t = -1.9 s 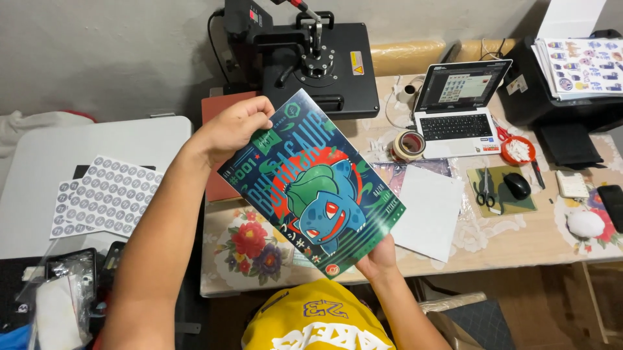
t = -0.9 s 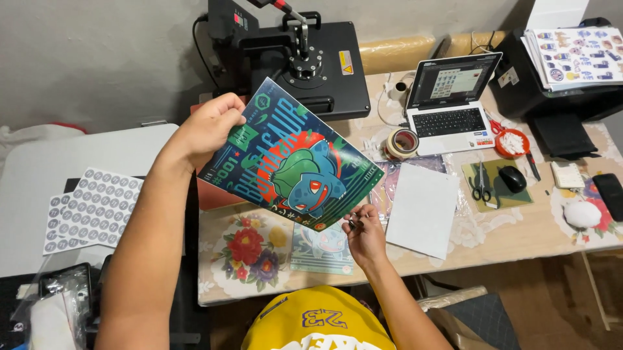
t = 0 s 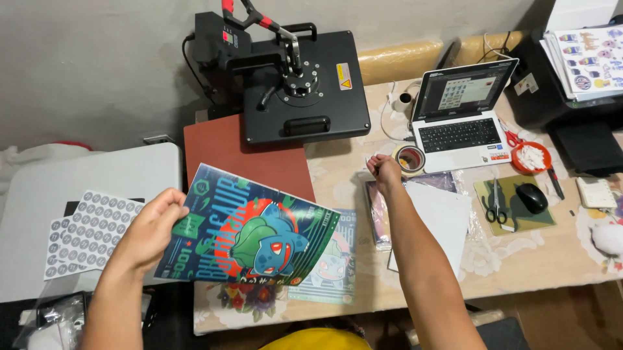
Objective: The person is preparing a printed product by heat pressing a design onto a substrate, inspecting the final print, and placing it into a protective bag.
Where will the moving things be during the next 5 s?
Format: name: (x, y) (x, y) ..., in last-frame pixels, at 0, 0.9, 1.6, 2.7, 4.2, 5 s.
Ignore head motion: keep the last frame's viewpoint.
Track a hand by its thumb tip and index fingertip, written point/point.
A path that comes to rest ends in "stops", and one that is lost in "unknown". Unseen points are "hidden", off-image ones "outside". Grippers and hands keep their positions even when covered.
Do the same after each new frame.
glossy Bulbasaur print panel: (245, 231) (243, 237) (261, 210) (277, 192) (302, 178) (315, 194)
left hand: (180, 209)/(182, 210) (190, 222)/(190, 227) (202, 194)/(203, 194) (188, 159)/(190, 160) (205, 148)/(206, 155) (222, 160)/(224, 167)
right hand: (375, 164)/(377, 155) (388, 127)/(386, 123) (390, 161)/(396, 156) (381, 234)/(386, 224) (353, 247)/(327, 246) (340, 260)/(337, 256)

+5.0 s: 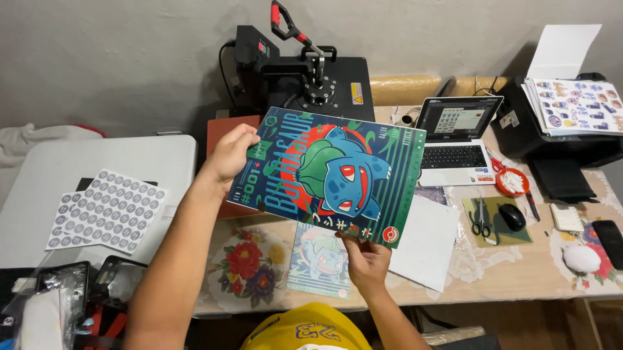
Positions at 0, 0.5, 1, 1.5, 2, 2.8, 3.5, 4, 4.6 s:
glossy Bulbasaur print panel: (329, 175) (333, 201) (357, 224) (335, 230) (332, 218) (309, 171) (346, 206) (345, 219) (301, 208)
left hand: (254, 136)/(255, 142) (277, 171)/(259, 141) (334, 223)/(330, 220) (329, 209)/(322, 209) (322, 195)/(317, 194) (316, 211)/(303, 185) (319, 215)/(321, 192) (327, 218)/(334, 196) (320, 224)/(328, 227)
right hand: (344, 237)/(341, 234) (357, 235)/(354, 230) (346, 237)/(348, 228) (346, 231)/(347, 226) (364, 240)/(361, 240) (399, 264)/(415, 251) (347, 219)/(361, 222) (349, 204)/(342, 196) (348, 198)/(346, 202)

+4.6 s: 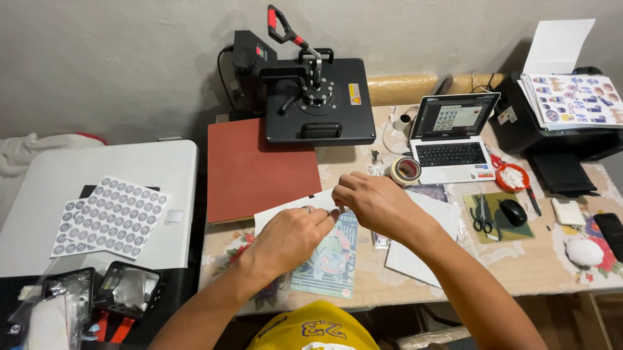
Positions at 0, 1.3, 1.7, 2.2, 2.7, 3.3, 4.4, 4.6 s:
glossy Bulbasaur print panel: (300, 209) (318, 230) (318, 238) (328, 223) (307, 194) (301, 198) (294, 204) (296, 205)
left hand: (319, 224)/(327, 227) (289, 222)/(302, 206) (295, 225)/(308, 208) (312, 228)/(317, 211) (336, 224)/(342, 217) (324, 242)/(331, 236) (245, 187)/(243, 183) (245, 188)/(243, 184)
right hand: (347, 197)/(344, 201) (413, 171)/(407, 180) (359, 201)/(359, 184) (360, 201)/(357, 198) (364, 208)/(366, 212) (362, 178)/(358, 181) (367, 190)/(350, 201) (351, 199)/(344, 203)

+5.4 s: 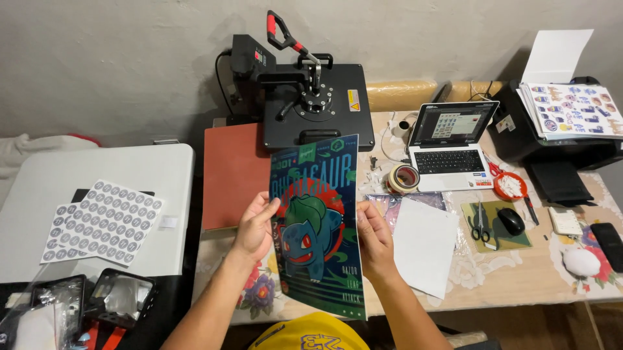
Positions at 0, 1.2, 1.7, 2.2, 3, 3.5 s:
glossy Bulbasaur print panel: (316, 224) (320, 222) (328, 229) (339, 243) (361, 238) (356, 229)
left hand: (274, 200)/(274, 197) (281, 195)/(279, 188) (294, 200)/(292, 195) (339, 242)/(334, 219) (322, 238)/(331, 226) (306, 224)/(312, 214)
right hand: (359, 212)/(349, 218) (366, 221)/(360, 225) (361, 224)/(359, 228) (343, 229)/(344, 232) (333, 231)/(334, 234) (349, 229)/(346, 232)

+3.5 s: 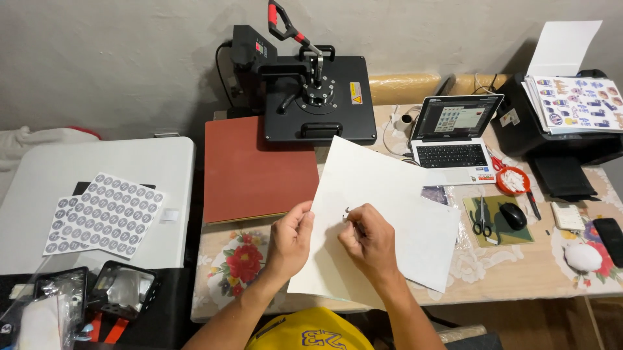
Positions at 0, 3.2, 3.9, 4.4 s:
glossy Bulbasaur print panel: (358, 222) (245, 235) (326, 182) (343, 162)
left hand: (308, 216)/(314, 207) (202, 252)/(200, 244) (276, 182)/(270, 167) (345, 204)/(337, 227)
right hand: (350, 222)/(348, 225) (388, 133)/(383, 130) (363, 194)/(351, 194) (326, 248)/(330, 216)

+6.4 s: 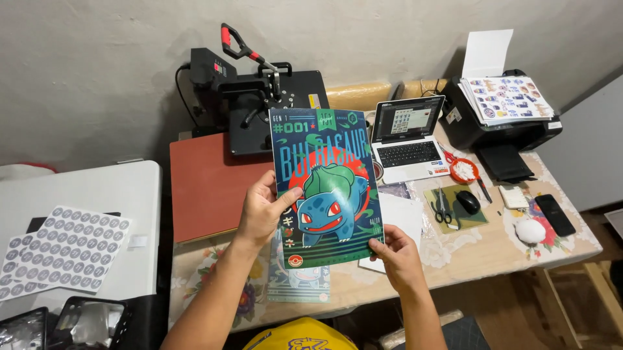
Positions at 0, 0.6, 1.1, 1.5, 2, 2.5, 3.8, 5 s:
glossy Bulbasaur print panel: (326, 188) (334, 184) (352, 192) (520, 228) (475, 228) (411, 214) (372, 178) (523, 221)
left hand: (300, 191)/(297, 176) (312, 184)/(304, 157) (324, 178)/(320, 156) (302, 207)/(301, 190) (305, 243)/(306, 237) (337, 223)/(343, 211) (329, 179)/(334, 159) (336, 207)/(340, 185)
right hand: (372, 242)/(372, 229) (366, 242)/(366, 231) (380, 247)/(380, 231) (519, 296)/(530, 273) (460, 290)/(478, 271) (410, 282)/(420, 260) (412, 206)/(418, 195) (528, 287)/(562, 276)

